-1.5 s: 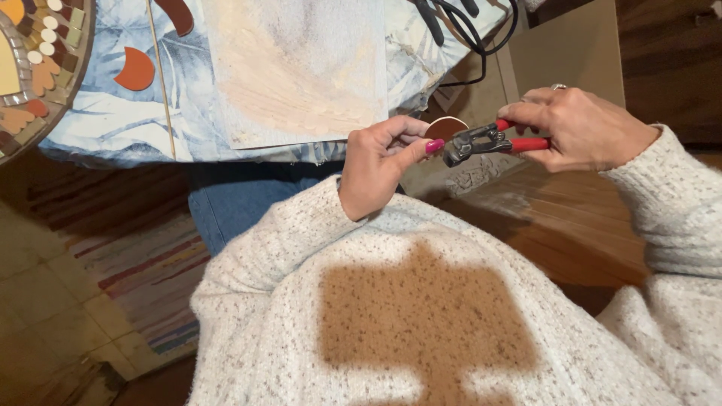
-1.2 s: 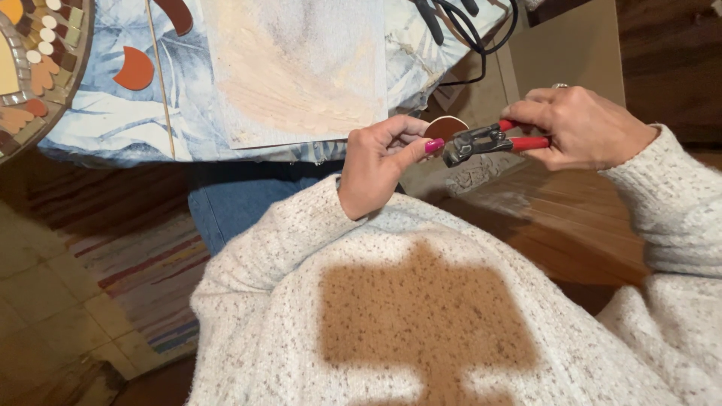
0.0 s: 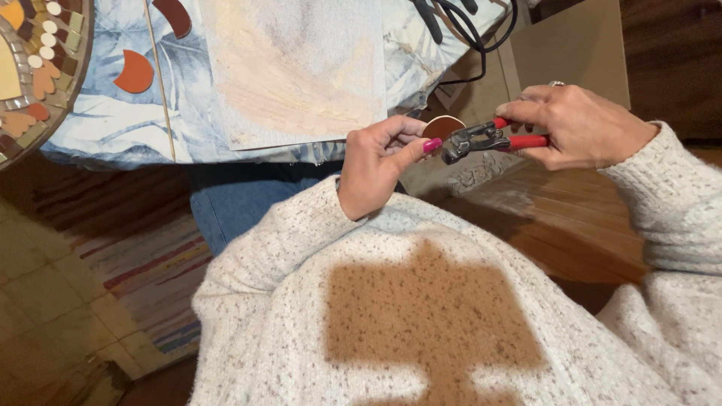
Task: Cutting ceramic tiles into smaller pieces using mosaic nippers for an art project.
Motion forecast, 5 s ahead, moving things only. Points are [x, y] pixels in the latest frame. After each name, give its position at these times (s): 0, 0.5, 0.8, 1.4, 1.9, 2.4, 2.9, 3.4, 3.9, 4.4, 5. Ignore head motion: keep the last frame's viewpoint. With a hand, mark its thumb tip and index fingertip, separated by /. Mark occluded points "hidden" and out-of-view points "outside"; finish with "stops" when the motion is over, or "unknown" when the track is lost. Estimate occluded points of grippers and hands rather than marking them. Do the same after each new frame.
brown curved ceramic tile piece: [442, 129] [442, 127] [428, 114] [425, 120] [418, 132] [416, 134] [410, 125] [402, 121] [405, 123] [410, 131] [401, 121]
red-handled mosaic nippers: [489, 136] [491, 135] [490, 122] [470, 87] [485, 111] [475, 124] [478, 121] [466, 119] [467, 90] [464, 101] [466, 113]
left hand: [434, 144]/[435, 132] [433, 144]/[434, 132] [426, 133]/[425, 121] [426, 137]/[420, 129] [420, 123]/[423, 107] [416, 127]/[419, 111] [408, 123]/[408, 107] [394, 114]/[392, 100] [375, 101]/[399, 100] [403, 127]/[406, 110] [398, 125]/[393, 107]
right hand: [520, 143]/[503, 112] [521, 139]/[506, 116] [502, 137]/[494, 120] [438, 128]/[442, 115] [468, 127]/[460, 133] [461, 147]/[464, 138] [462, 141]/[465, 132] [451, 144]/[448, 139] [418, 126]/[425, 113] [420, 127]/[432, 114] [448, 129]/[450, 122]

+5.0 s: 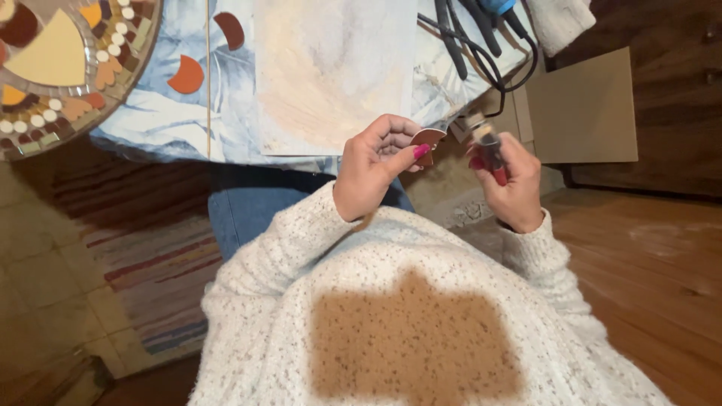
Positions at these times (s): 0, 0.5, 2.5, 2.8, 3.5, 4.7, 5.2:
red-handled mosaic nippers: [486, 144] [470, 153] stops

